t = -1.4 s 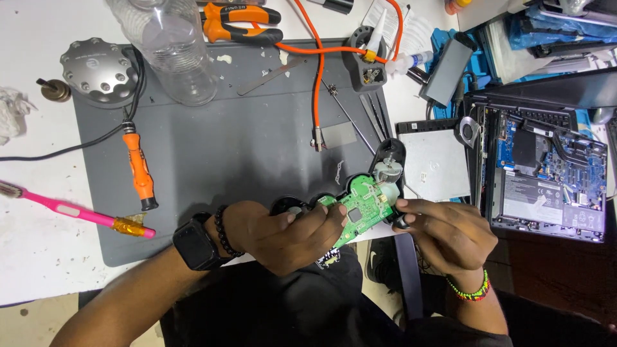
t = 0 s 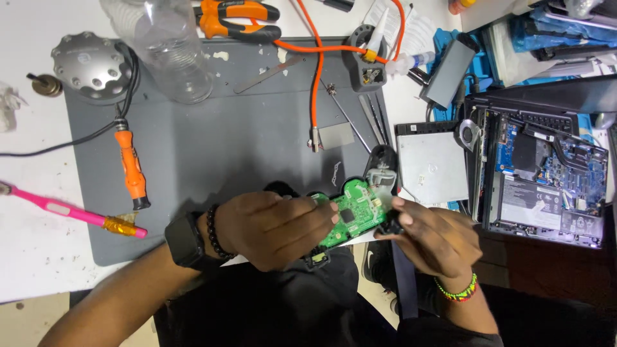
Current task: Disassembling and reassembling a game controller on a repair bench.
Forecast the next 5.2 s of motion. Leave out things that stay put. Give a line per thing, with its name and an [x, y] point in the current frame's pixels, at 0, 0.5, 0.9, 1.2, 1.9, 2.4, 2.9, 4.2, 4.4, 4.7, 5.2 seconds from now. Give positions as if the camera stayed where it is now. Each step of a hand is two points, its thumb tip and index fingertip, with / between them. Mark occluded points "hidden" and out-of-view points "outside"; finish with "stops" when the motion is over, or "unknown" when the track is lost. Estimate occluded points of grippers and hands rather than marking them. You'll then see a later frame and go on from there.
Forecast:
opened black game controller with green circuit board: [345, 212] [345, 213] [344, 208] [340, 205] [345, 207] [349, 206] [348, 195] [337, 188] stops
left hand: [302, 246]/[331, 226] [310, 233]/[338, 204] [314, 213]/[337, 204] [319, 210]/[333, 198] [317, 210]/[334, 199] [313, 215]/[335, 196] [318, 213]/[339, 190] [309, 195]/[330, 181] stops
right hand: [384, 232]/[400, 219] [393, 236]/[405, 225] [379, 221]/[399, 212] [384, 214]/[398, 203] [423, 240]/[454, 225] [408, 218]/[413, 202] [401, 215]/[416, 210] [381, 195]/[383, 198] [382, 193]/[385, 196] [381, 193]/[392, 194] [384, 194]/[385, 193]

